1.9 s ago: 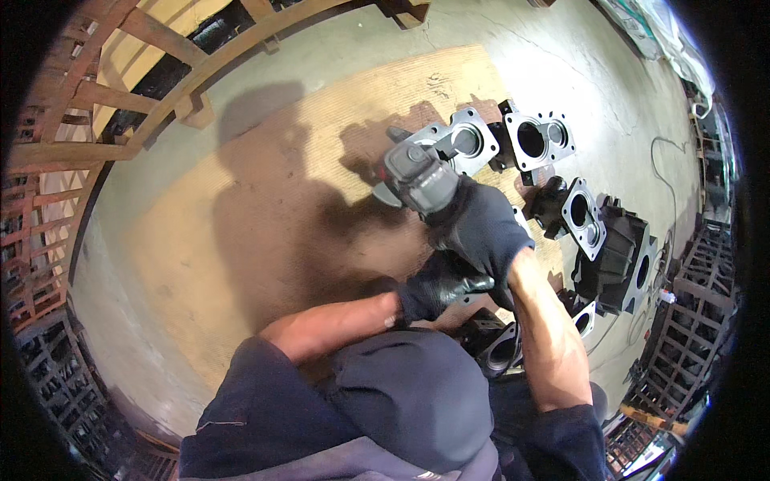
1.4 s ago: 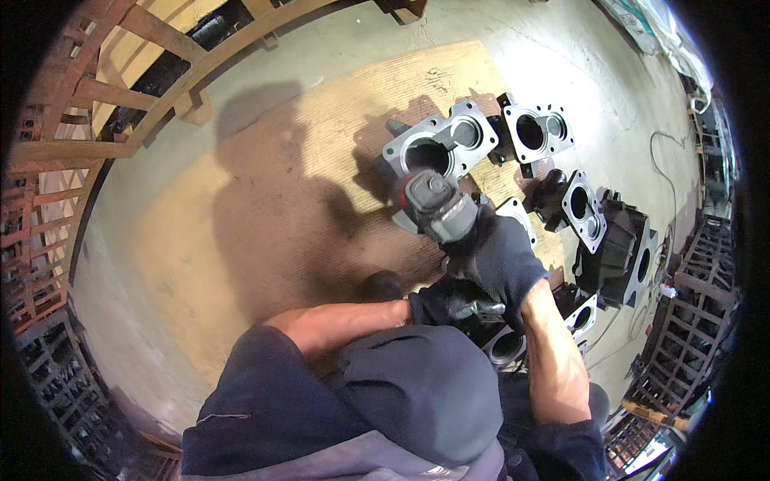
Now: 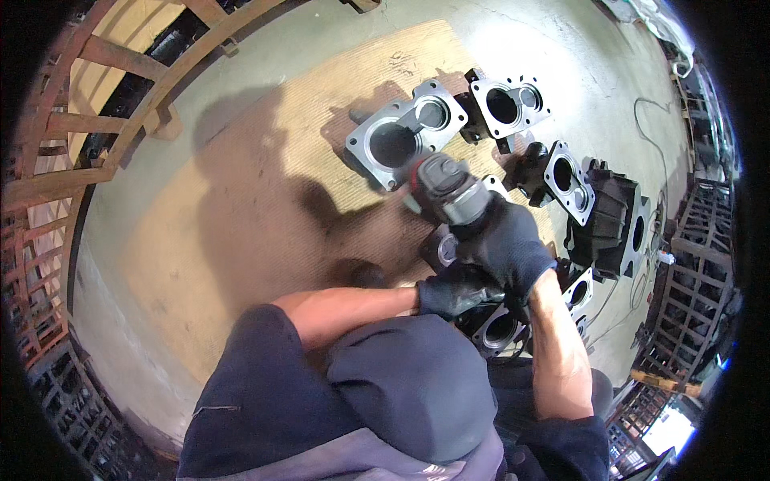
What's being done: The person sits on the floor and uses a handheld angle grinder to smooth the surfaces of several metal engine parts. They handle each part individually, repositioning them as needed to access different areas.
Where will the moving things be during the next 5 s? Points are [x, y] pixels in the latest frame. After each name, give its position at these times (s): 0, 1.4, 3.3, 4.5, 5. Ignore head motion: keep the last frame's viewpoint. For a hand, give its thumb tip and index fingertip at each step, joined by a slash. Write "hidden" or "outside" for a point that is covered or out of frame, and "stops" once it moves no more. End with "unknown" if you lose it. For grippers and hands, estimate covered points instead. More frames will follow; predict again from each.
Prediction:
grey and black angle grinder: [462, 201] [490, 171] [475, 190] [495, 157] [475, 164]
left hand: [496, 302]/[505, 290] [516, 271]/[523, 265] [509, 290]/[513, 285] [536, 244]/[540, 239] [528, 261]/[535, 250]
right hand: [458, 245]/[472, 212] [487, 208]/[497, 183] [479, 230]/[486, 192] [494, 191]/[496, 167] [484, 206]/[485, 170]

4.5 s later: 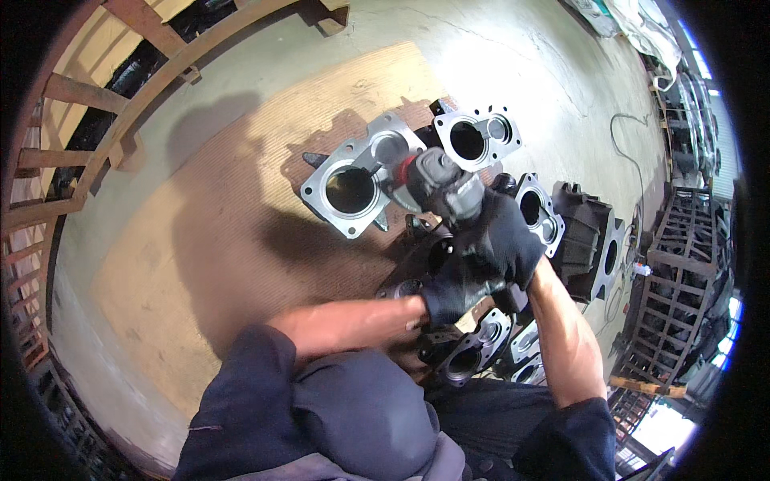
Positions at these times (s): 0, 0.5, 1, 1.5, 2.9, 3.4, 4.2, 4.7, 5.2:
grey and black angle grinder: [456, 195] [435, 202] [438, 139] [449, 146] [442, 144] [449, 148] [448, 197] [431, 176] [533, 140]
left hand: [498, 282]/[503, 275] [489, 298]/[498, 287] [491, 224]/[499, 215] [499, 241]/[499, 226] [500, 252]/[496, 229] [509, 247]/[515, 218] [490, 294]/[499, 274] [491, 277]/[492, 252] [555, 225]/[555, 207]
right hand: [452, 233]/[456, 207] [442, 248]/[444, 209] [447, 180]/[451, 158] [448, 191]/[455, 168] [451, 191]/[454, 172] [455, 186]/[456, 170] [449, 236]/[449, 209] [443, 212]/[450, 192] [529, 186]/[526, 177]

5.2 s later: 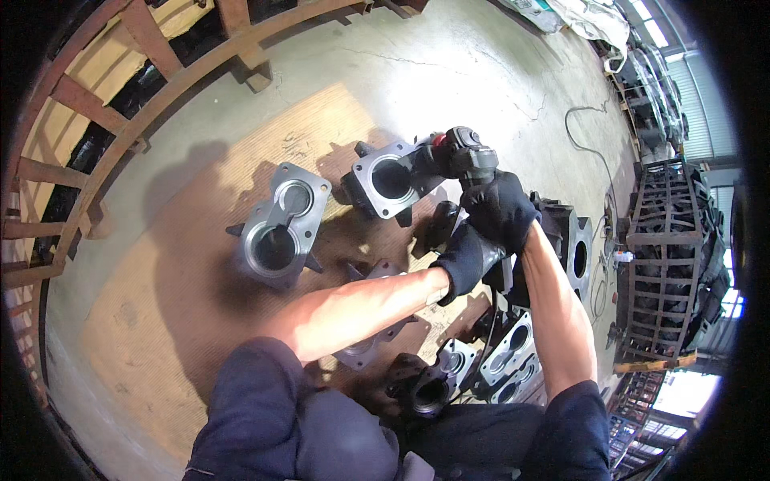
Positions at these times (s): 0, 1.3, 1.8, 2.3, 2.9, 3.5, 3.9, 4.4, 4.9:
grey and black angle grinder: [473, 162] [452, 158] [421, 160] [417, 157] [468, 158] [404, 176] [440, 227] [440, 221] [437, 230]
left hand: [507, 246]/[506, 226] [497, 243]/[498, 231] [475, 249]/[477, 232] [469, 247]/[472, 232] [504, 236]/[506, 224] [468, 262]/[468, 242] [489, 308]/[489, 288] [486, 302]/[490, 284] [480, 309]/[486, 291]
right hand: [474, 210]/[470, 202] [450, 200]/[450, 190] [424, 208]/[427, 191] [425, 203]/[428, 192] [464, 193]/[467, 188] [414, 221]/[418, 205] [440, 269]/[440, 246] [444, 265]/[445, 245] [445, 265]/[444, 240]

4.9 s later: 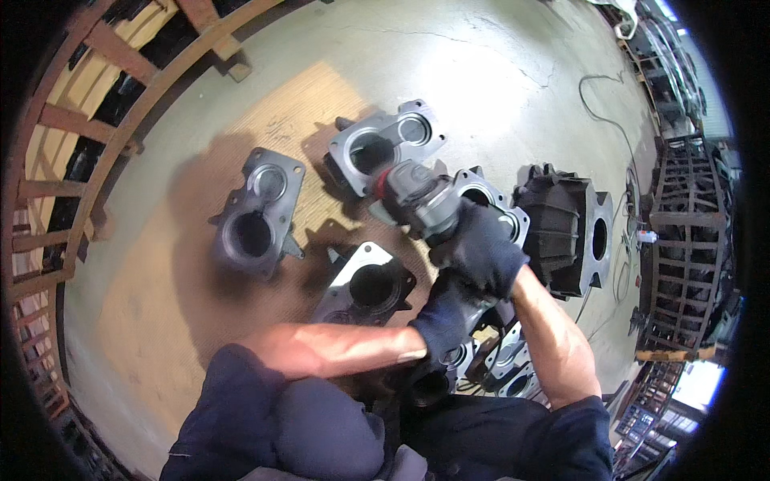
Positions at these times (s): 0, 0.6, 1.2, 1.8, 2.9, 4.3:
grey and black angle grinder: [433, 208] [465, 134] [461, 145] [458, 130] [417, 123] [446, 121]
left hand: [485, 296]/[493, 275] [509, 220]/[504, 204] [508, 239]/[508, 220] [507, 222]/[506, 198] [479, 210]/[480, 197] [501, 220]/[506, 208]
right hand: [438, 247]/[439, 219] [463, 169]/[468, 164] [454, 188]/[460, 174] [455, 166]/[458, 163] [422, 160]/[428, 153] [446, 163]/[451, 156]

